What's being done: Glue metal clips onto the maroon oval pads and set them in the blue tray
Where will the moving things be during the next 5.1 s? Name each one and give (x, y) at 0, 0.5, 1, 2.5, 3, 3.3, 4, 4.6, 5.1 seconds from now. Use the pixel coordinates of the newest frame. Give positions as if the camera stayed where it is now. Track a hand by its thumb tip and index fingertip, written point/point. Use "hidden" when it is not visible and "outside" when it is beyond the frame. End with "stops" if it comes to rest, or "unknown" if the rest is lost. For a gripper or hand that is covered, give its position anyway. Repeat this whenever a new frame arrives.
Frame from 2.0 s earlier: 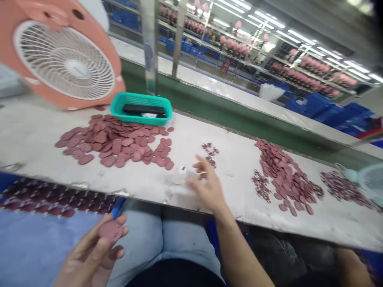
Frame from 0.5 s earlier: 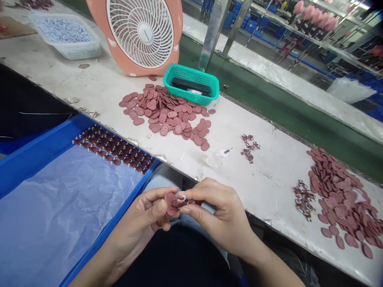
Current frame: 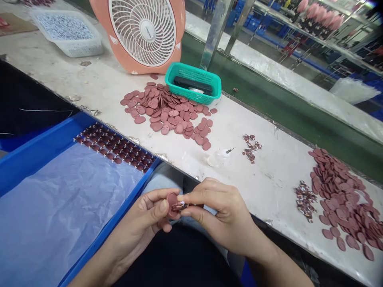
maroon oval pad: (173, 203) (170, 208) (172, 209) (161, 183) (127, 178) (119, 166) stops
small metal clip: (179, 205) (175, 215) (178, 219) (162, 192) (124, 181) (115, 167) hidden hidden hidden
clear plastic glue bottle: (217, 158) (217, 158) (217, 158) (217, 158) (217, 158) (217, 158) (217, 158) (225, 170) (189, 197)
left hand: (171, 200)/(177, 194) (171, 205)/(175, 199) (174, 210)/(177, 200) (147, 188)/(162, 181) (130, 176)/(130, 180) (120, 165)/(116, 168) (121, 158)/(116, 158) (163, 167)/(171, 161) (176, 220)/(173, 196)
right hand: (182, 209)/(176, 203) (180, 218)/(170, 213) (181, 220)/(172, 215) (164, 197)/(159, 189) (138, 196)/(135, 187) (170, 194)/(165, 189) (198, 184)/(195, 176) (215, 168)/(215, 164) (175, 203)/(180, 188)

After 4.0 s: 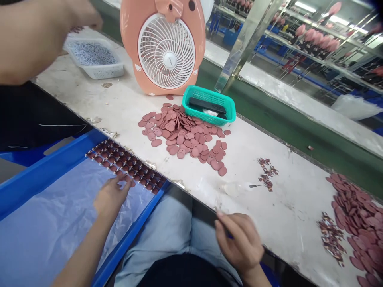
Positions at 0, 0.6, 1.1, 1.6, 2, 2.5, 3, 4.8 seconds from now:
clear plastic glue bottle: (234, 189) (250, 204) (219, 243) (254, 243) outside outside outside (239, 188)
maroon oval pad: hidden hidden (198, 262) (178, 232) (191, 248) (193, 254) (192, 255) hidden
left hand: (134, 177)/(127, 176) (181, 194)/(189, 188) (208, 276)/(202, 243) (172, 237)/(178, 215) (188, 251)/(192, 225) (192, 265)/(193, 233) (191, 265)/(193, 232) unknown
right hand: (220, 219)/(221, 212) (240, 202)/(237, 194) (208, 255)/(204, 226) (245, 249)/(245, 224) outside/(265, 270) outside/(260, 276) outside/(269, 283) (234, 199)/(237, 175)

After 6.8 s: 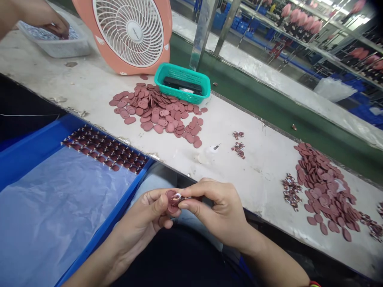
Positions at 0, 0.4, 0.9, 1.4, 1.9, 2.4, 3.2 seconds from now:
maroon oval pad: (172, 201) (170, 199) (170, 199) (170, 197) (169, 196) (164, 201) (163, 175)
small metal clip: (178, 198) (175, 201) (173, 203) (173, 201) (171, 201) (168, 207) (159, 185)
left hand: (171, 194)/(178, 201) (171, 194)/(178, 198) (174, 197)/(177, 196) (173, 197)/(174, 193) (175, 194)/(170, 192) (166, 200)/(171, 197) (144, 189)/(151, 179)
right hand: (179, 203)/(177, 198) (178, 205)/(176, 201) (178, 206)/(176, 204) (177, 205)/(174, 204) (174, 206)/(171, 205) (169, 217)/(165, 206) (167, 190)/(160, 182)

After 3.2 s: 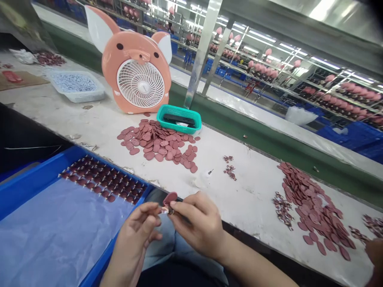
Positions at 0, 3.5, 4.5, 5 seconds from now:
maroon oval pad: (171, 199) hidden (124, 199) (124, 199)
maroon oval pad: hidden hidden (162, 196) (164, 216)
right hand: (174, 213)/(170, 205) (218, 129)/(218, 128) (211, 194)/(207, 189) (178, 206)/(174, 210)

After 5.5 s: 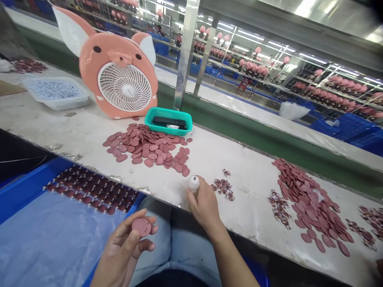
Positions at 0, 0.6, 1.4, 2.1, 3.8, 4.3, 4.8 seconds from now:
clear plastic glue bottle: (192, 188) (218, 235) (200, 250) (199, 250) (189, 198) (188, 182) (188, 182)
maroon oval pad: (142, 227) (145, 233) (145, 236) (146, 238) hidden hidden (143, 223)
left hand: (142, 219)/(144, 212) (138, 232)/(146, 217) (142, 236)/(148, 219) (142, 239)/(147, 222) unknown
right hand: (190, 190)/(193, 179) (224, 247)/(209, 217) (198, 268)/(191, 230) (198, 265)/(191, 230) (203, 203)/(190, 188) (194, 186)/(204, 173) (216, 195)/(217, 191)

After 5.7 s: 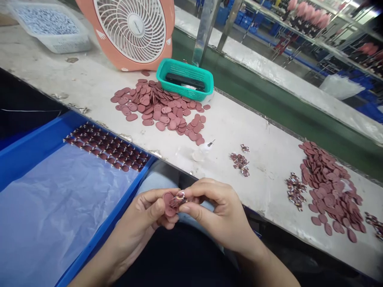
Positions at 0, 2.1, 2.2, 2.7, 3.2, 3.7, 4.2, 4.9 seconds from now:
maroon oval pad: (170, 204) (187, 195) (189, 197) (180, 197) (174, 202) (169, 201) (170, 179) (121, 176)
small metal clip: (178, 199) (189, 198) (193, 202) (185, 201) (174, 203) (170, 200) (164, 188) (115, 178)
left hand: (169, 196)/(179, 202) (205, 192)/(201, 185) (196, 197)/(193, 190) (185, 193)/(187, 192) (178, 200)/(177, 205) (163, 191)/(174, 201) (157, 189)/(160, 186) (119, 176)/(116, 179)
right hand: (179, 208)/(178, 198) (193, 208)/(192, 200) (192, 207)/(190, 203) (188, 203)/(184, 203) (176, 223)/(180, 191) (174, 213)/(170, 198) (173, 192)/(167, 187) (164, 201)/(159, 198)

